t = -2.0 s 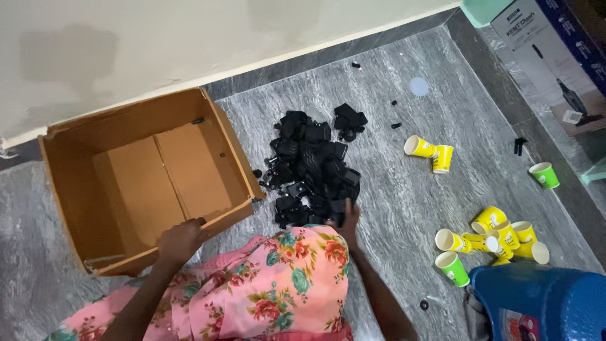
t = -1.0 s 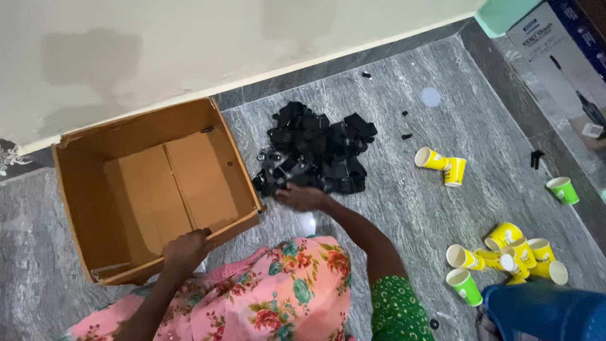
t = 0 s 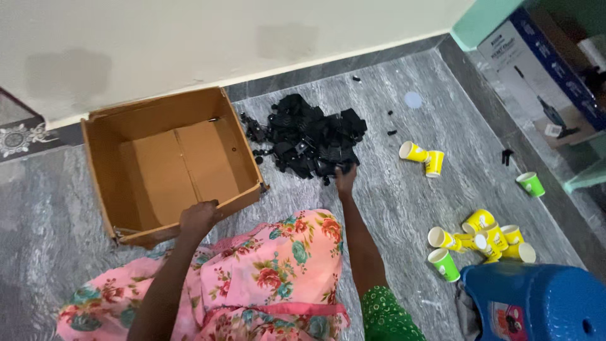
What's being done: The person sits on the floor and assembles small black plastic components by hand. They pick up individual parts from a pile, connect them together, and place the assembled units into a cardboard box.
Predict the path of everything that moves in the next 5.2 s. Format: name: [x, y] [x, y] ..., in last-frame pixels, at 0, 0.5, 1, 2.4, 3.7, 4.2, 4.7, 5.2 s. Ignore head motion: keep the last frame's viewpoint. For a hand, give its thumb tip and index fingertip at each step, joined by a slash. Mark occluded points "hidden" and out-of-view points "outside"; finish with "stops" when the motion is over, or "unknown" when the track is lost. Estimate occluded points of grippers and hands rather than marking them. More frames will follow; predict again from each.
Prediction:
open cardboard box: [172, 165] [89, 217] [43, 230] outside outside [91, 204] [104, 186] [142, 164]
pile of black plastic parts: [311, 137] [301, 140] [301, 140] [238, 251] [282, 187] [308, 123] stops
left hand: [220, 216]/[215, 208] [215, 203]/[215, 201] [222, 210]/[216, 201] outside/[283, 323] [269, 230]/[255, 208] [210, 217]/[195, 211] [187, 203]/[180, 196] [210, 198]/[210, 193]
right hand: [336, 165]/[359, 161] [336, 169]/[337, 167] [238, 159]/[239, 151] [316, 139]/[321, 130] [269, 228]/[290, 209] [235, 176]/[242, 161] [235, 163]/[241, 146] [252, 153]/[253, 150]

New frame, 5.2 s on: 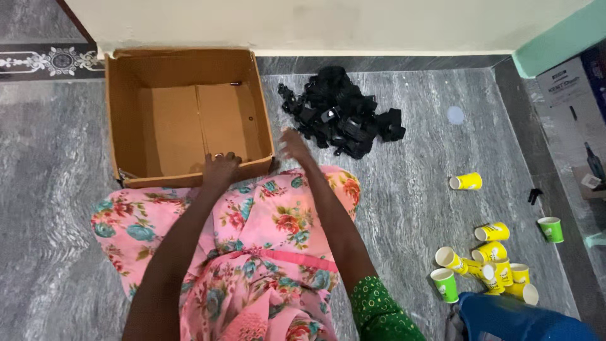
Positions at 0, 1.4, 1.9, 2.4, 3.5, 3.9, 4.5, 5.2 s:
open cardboard box: [189, 118] [197, 104] [196, 109] [196, 120] stops
left hand: [235, 169]/[236, 163] [245, 175]/[242, 174] [250, 175]/[244, 172] [247, 152]/[243, 155] [246, 156]/[244, 157] [247, 161]/[246, 161] [261, 146]/[260, 144] [276, 149]/[272, 143]
right hand: [284, 133]/[285, 130] [278, 96]/[279, 83] [293, 117]/[295, 103] [320, 121]/[328, 107] [292, 125]/[293, 104] [307, 118]/[315, 103] [315, 120]/[316, 113] [295, 138]/[305, 122]

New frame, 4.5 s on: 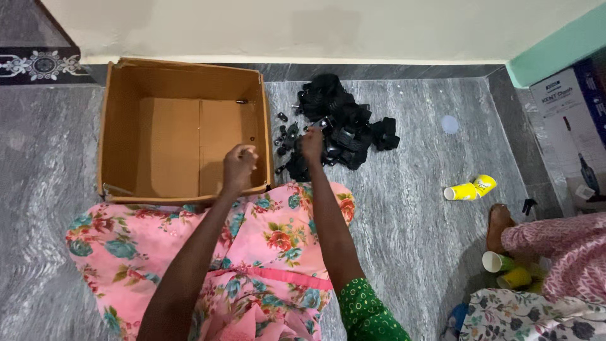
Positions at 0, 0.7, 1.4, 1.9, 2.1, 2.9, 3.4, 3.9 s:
black plastic phone clamp: hidden [289, 139] [256, 134] [210, 131] [206, 137] [216, 136] [211, 143] [207, 147]
left hand: [252, 153]/[251, 151] [268, 157]/[263, 151] [254, 151]/[244, 135] [214, 154]/[205, 142] [212, 154]/[207, 141] [214, 155]/[198, 136] [204, 153]/[194, 137] [198, 149]/[191, 139]
right hand: [308, 128]/[309, 121] [288, 144]/[297, 128] [259, 146]/[264, 132] [218, 147]/[225, 141] [218, 148]/[221, 141] [230, 141]/[233, 135] [233, 138]/[234, 129] [232, 140]/[232, 140]

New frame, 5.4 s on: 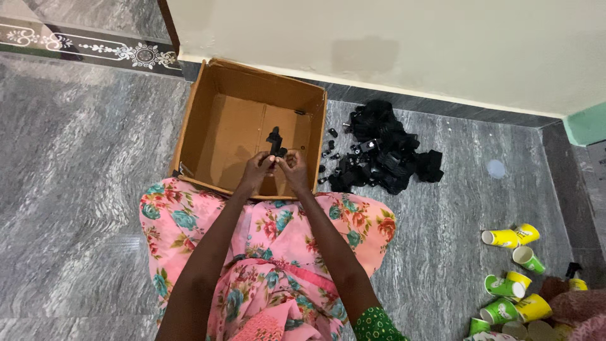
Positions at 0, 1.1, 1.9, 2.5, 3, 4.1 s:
black plastic phone clamp: [276, 144] [286, 155] [285, 146] stops
handful of small black screw mounts: hidden hidden [330, 148] [337, 139] [343, 141] [271, 162]
left hand: [271, 156]/[273, 154] [277, 172]/[277, 168] [279, 168]/[277, 169] [281, 168]/[279, 168] [279, 167]/[276, 168] [267, 156]/[272, 159]
right hand: [278, 159]/[284, 157] [285, 144]/[287, 147] [325, 157]/[327, 149] [335, 149]/[335, 132] [338, 141]/[343, 134] [271, 166]/[278, 150]

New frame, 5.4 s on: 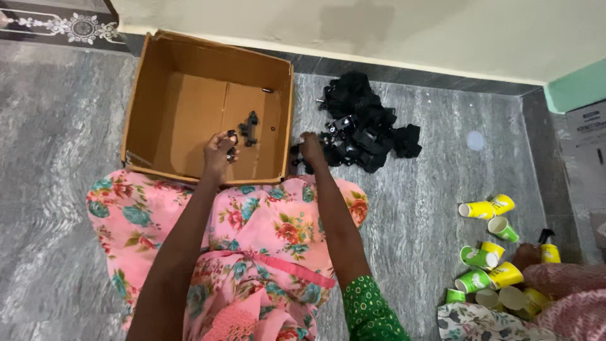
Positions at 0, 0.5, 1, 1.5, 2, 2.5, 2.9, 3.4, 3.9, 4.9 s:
left hand: [233, 140]/[230, 135] [239, 145]/[234, 137] [240, 142]/[235, 141] [243, 142]/[234, 139] [242, 144]/[237, 134] [246, 148]/[243, 138] [247, 151]/[247, 143] [227, 139]/[237, 139] [238, 143]/[233, 141] [232, 140]/[235, 142]
right hand: [298, 144]/[296, 134] [291, 132]/[294, 129] [244, 137]/[250, 135] [239, 140]/[245, 132] [244, 138]/[245, 133] [250, 138]/[249, 136] [249, 145]/[247, 138] [251, 145]/[252, 133] [244, 147]/[249, 135] [244, 144]/[244, 139]

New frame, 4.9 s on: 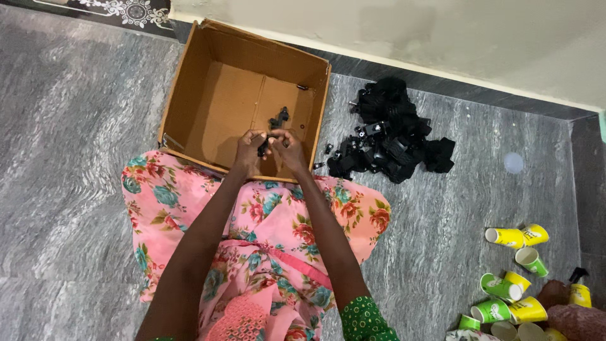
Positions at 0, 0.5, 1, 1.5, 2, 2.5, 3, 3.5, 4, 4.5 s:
handful of small black screw mounts: [265, 145] [270, 140] [273, 141] [273, 137] [276, 142] [271, 142] [269, 144] [279, 154] stops
left hand: [264, 133]/[266, 135] [268, 138]/[269, 134] [255, 129]/[260, 130] [245, 126]/[260, 127] [266, 133]/[272, 129] [266, 134]/[272, 132] [258, 132]/[257, 127] [255, 136]/[261, 139] [272, 144]/[272, 143] [277, 148]/[278, 144]
right hand: [275, 138]/[275, 133] [280, 134]/[277, 130] [300, 126]/[299, 122] [303, 126]/[293, 123] [287, 140]/[283, 128] [284, 139]/[281, 127] [299, 127]/[298, 121] [340, 125]/[338, 121] [331, 147]/[334, 144] [324, 153]/[325, 146]

